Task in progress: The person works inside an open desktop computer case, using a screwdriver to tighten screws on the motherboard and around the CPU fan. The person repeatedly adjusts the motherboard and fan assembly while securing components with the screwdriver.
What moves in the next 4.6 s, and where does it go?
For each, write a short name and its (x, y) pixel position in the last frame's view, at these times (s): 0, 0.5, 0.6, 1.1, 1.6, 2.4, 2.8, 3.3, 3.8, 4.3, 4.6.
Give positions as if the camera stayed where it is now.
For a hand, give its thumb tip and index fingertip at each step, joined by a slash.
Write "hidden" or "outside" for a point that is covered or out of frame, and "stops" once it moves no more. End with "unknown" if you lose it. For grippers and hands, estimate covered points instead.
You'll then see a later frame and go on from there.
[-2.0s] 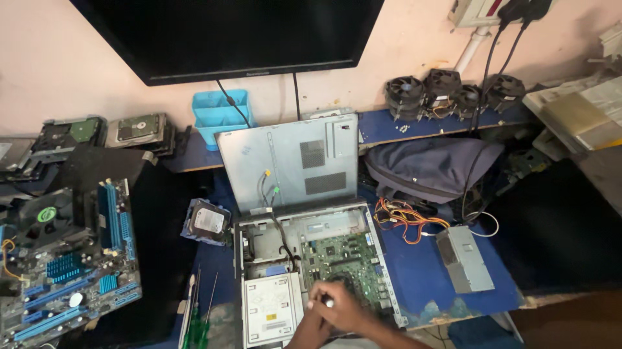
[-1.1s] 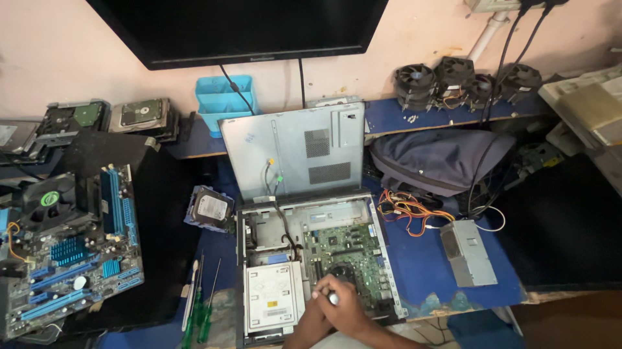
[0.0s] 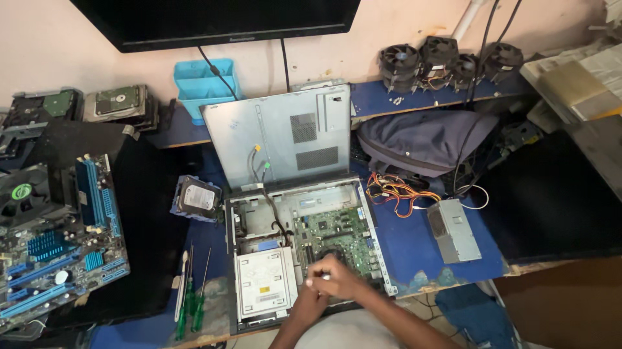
left hand: (328, 288)/(329, 283) (329, 287)/(327, 279) (328, 284)/(327, 279) (329, 283)/(327, 276) (326, 284)/(329, 275) (327, 289)/(328, 268) (327, 283)/(325, 265) (331, 287)/(334, 275) (328, 288)/(328, 281) (327, 284)/(326, 270) (326, 290)/(327, 274)
right hand: (310, 282)/(315, 285) (307, 279)/(322, 283) (307, 278)/(321, 283) (313, 274)/(315, 274) (313, 272)/(313, 272) (324, 280)/(320, 285) (322, 269)/(316, 268) (321, 279)/(318, 282) (320, 280)/(317, 281) (318, 274)/(314, 277) (321, 283)/(323, 287)

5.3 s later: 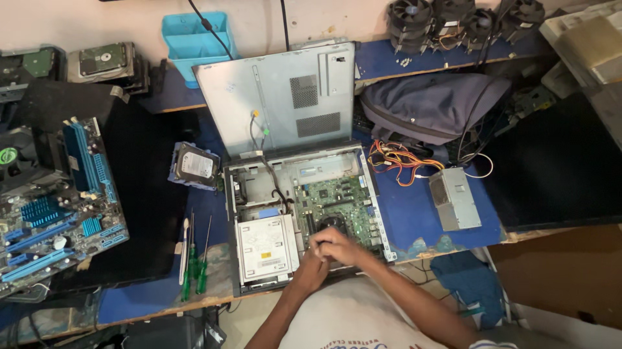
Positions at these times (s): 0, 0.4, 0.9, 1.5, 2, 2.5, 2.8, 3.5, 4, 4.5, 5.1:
left hand: (327, 258)/(328, 251) (327, 251)/(329, 242) (329, 257)/(331, 241) (328, 253)/(326, 240) (331, 254)/(327, 241) (328, 252)/(325, 238) (327, 257)/(328, 243) (290, 311)/(284, 313) (285, 311)/(280, 312) (323, 268)/(319, 243) (329, 257)/(328, 239)
right hand: (317, 250)/(321, 254) (316, 240)/(316, 239) (325, 253)/(324, 255) (372, 263)/(380, 271) (371, 284)/(368, 283) (331, 245)/(324, 234) (321, 246)/(319, 247) (326, 257)/(326, 259) (324, 255)/(320, 246) (322, 258)/(316, 245) (311, 251)/(327, 243)

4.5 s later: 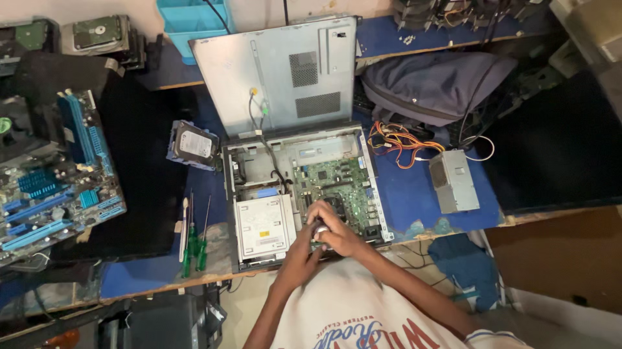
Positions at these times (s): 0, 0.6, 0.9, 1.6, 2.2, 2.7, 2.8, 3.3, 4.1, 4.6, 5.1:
left hand: (320, 247)/(317, 223) (327, 237)/(327, 220) (325, 234)/(325, 223) (327, 233)/(324, 222) (326, 236)/(326, 223) (327, 238)/(327, 223) (327, 236)/(326, 223) (329, 239)/(327, 227) (329, 229)/(326, 221) (329, 233)/(330, 223) (326, 234)/(328, 214)
right hand: (320, 237)/(314, 224) (309, 230)/(325, 222) (321, 237)/(318, 223) (330, 238)/(317, 225) (334, 238)/(319, 229) (317, 232)/(326, 220) (331, 238)/(321, 227) (322, 236)/(327, 223) (333, 237)/(323, 225) (319, 229)/(322, 218) (315, 232)/(330, 216)

